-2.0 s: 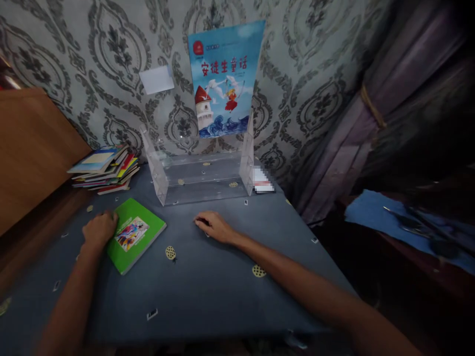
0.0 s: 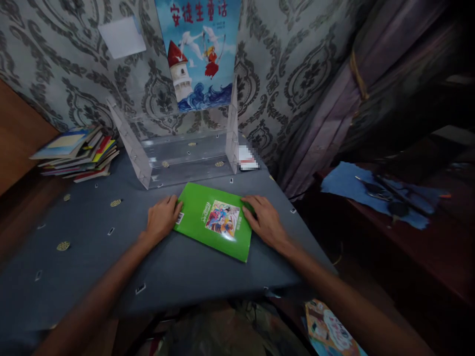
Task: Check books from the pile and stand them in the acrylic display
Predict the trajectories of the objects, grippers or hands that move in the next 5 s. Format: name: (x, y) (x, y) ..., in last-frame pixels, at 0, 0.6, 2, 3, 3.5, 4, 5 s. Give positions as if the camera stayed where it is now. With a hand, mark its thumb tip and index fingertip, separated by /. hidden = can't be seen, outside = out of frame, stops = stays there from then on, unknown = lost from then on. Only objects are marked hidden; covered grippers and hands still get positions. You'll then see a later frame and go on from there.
green Journey to the West book: (214, 219) (219, 226) (222, 228) (213, 224) (209, 224) stops
left hand: (181, 203)/(177, 205) (188, 181)/(186, 187) (196, 205)/(202, 200) (192, 200)/(198, 194) (212, 195)/(218, 188) (220, 189)/(228, 185) (239, 261)/(254, 254)
right hand: (244, 208)/(238, 202) (255, 233)/(251, 231) (223, 192)/(215, 188) (225, 187)/(216, 183) (231, 182)/(219, 176) (231, 181)/(219, 177) (222, 182)/(219, 180)

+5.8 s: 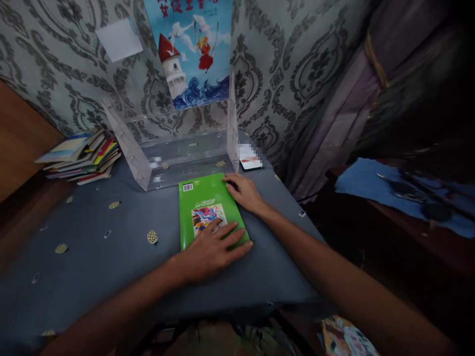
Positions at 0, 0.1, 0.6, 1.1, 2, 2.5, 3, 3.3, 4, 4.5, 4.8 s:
green Journey to the West book: (209, 213) (208, 212) (209, 214) (207, 213) (213, 212) (210, 212) (205, 212) (205, 212) (208, 214) (207, 215) (189, 223)
left hand: (234, 253)/(250, 244) (234, 253)/(250, 244) (217, 227)/(227, 225) (209, 219)/(217, 213) (173, 194)/(180, 182) (172, 194)/(180, 183) (172, 194)/(181, 183) (174, 195)/(182, 183) (176, 195)/(182, 184) (179, 195)/(184, 189) (189, 203)/(188, 194)
right hand: (228, 185)/(220, 181) (227, 185)/(219, 182) (226, 188)/(218, 184) (235, 228)/(223, 217) (183, 196)/(177, 193) (184, 212)/(175, 208) (188, 254)/(177, 253) (192, 261)/(179, 263) (226, 253)/(212, 229) (232, 210)/(228, 211) (223, 231)/(218, 236)

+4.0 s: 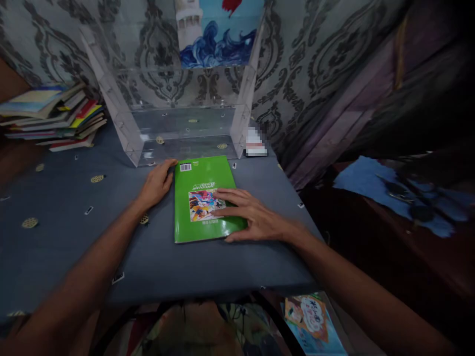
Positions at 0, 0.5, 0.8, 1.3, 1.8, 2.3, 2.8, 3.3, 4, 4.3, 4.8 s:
green Journey to the West book: (207, 197) (206, 198) (186, 205) (170, 208) (173, 209) (175, 209) (174, 209) (175, 209) (174, 211) (171, 210) (171, 201)
left hand: (172, 174)/(179, 163) (176, 175)/(181, 168) (186, 184)/(185, 174) (218, 200)/(210, 186) (216, 190)/(207, 189) (212, 184)/(208, 181) (215, 190)/(208, 187) (214, 192)/(208, 187) (178, 258)/(195, 218) (175, 258)/(188, 227) (201, 240)/(198, 212)
right hand: (224, 238)/(211, 213) (235, 195)/(229, 195) (225, 216)/(218, 221) (213, 247)/(205, 252) (236, 161)/(232, 165) (236, 168)/(231, 168) (235, 170)/(228, 168) (232, 173)/(221, 168) (223, 190)/(214, 184) (212, 193)/(206, 184) (198, 176)/(193, 166)

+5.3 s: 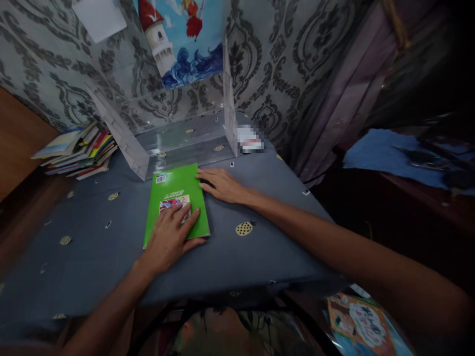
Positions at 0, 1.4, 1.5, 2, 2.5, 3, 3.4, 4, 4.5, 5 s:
green Journey to the West book: (175, 203) (177, 200) (175, 200) (176, 202) (178, 205) (179, 206) (177, 204) (172, 207) (171, 169) (194, 205)
left hand: (203, 237)/(200, 211) (196, 232)/(201, 219) (195, 232)/(201, 219) (179, 203)/(185, 193) (168, 185)/(169, 177) (166, 187)/(162, 178) (161, 186)/(159, 175) (149, 192)/(145, 182) (135, 170)/(129, 152) (169, 225)/(183, 211)
right hand: (199, 184)/(194, 176) (201, 233)/(206, 242) (200, 234)/(206, 243) (194, 210)/(187, 204) (187, 185)/(185, 173) (188, 209)/(188, 191) (187, 215)/(185, 196) (186, 218)/(195, 176) (197, 182)/(195, 166) (211, 195)/(202, 187)

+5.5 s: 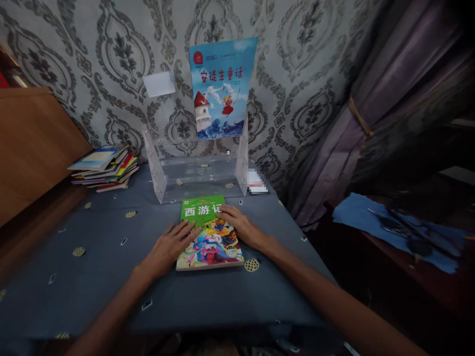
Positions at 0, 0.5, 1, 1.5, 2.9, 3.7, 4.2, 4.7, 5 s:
left hand: (184, 244)/(201, 231) (190, 218)/(195, 214) (190, 211)/(194, 206) (190, 210)/(193, 203) (213, 203)/(223, 199) (217, 207)/(229, 204) (220, 209)/(229, 206) (217, 212)/(230, 211) (220, 221)/(233, 220)
right hand: (223, 222)/(213, 216) (224, 218)/(214, 216) (208, 215)/(203, 210) (208, 214)/(204, 204) (229, 198)/(223, 188) (228, 197)/(223, 190) (228, 197)/(221, 192) stops

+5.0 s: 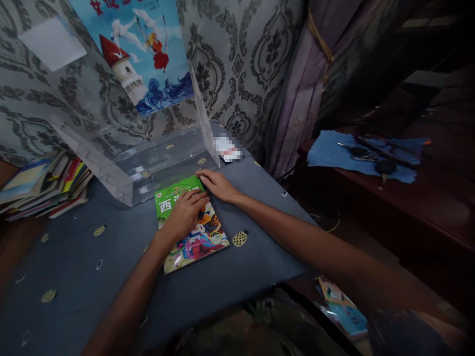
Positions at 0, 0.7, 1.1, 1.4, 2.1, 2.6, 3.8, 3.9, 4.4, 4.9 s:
left hand: (198, 206)/(212, 200) (206, 214)/(215, 207) (210, 225)/(220, 219) (212, 236)/(225, 229) (212, 259)/(225, 246) (217, 266)/(223, 246) (210, 257)/(206, 240) (209, 255)/(207, 239) (203, 251)/(206, 238) (208, 254)/(206, 238)
right hand: (200, 177)/(192, 175) (200, 178)/(192, 176) (201, 180)/(192, 177) (202, 181)/(192, 177) (212, 216)/(202, 206) (225, 244)/(213, 226) (233, 234)/(218, 220) (234, 233)/(219, 220) (237, 231)/(220, 219) (234, 242)/(218, 235)

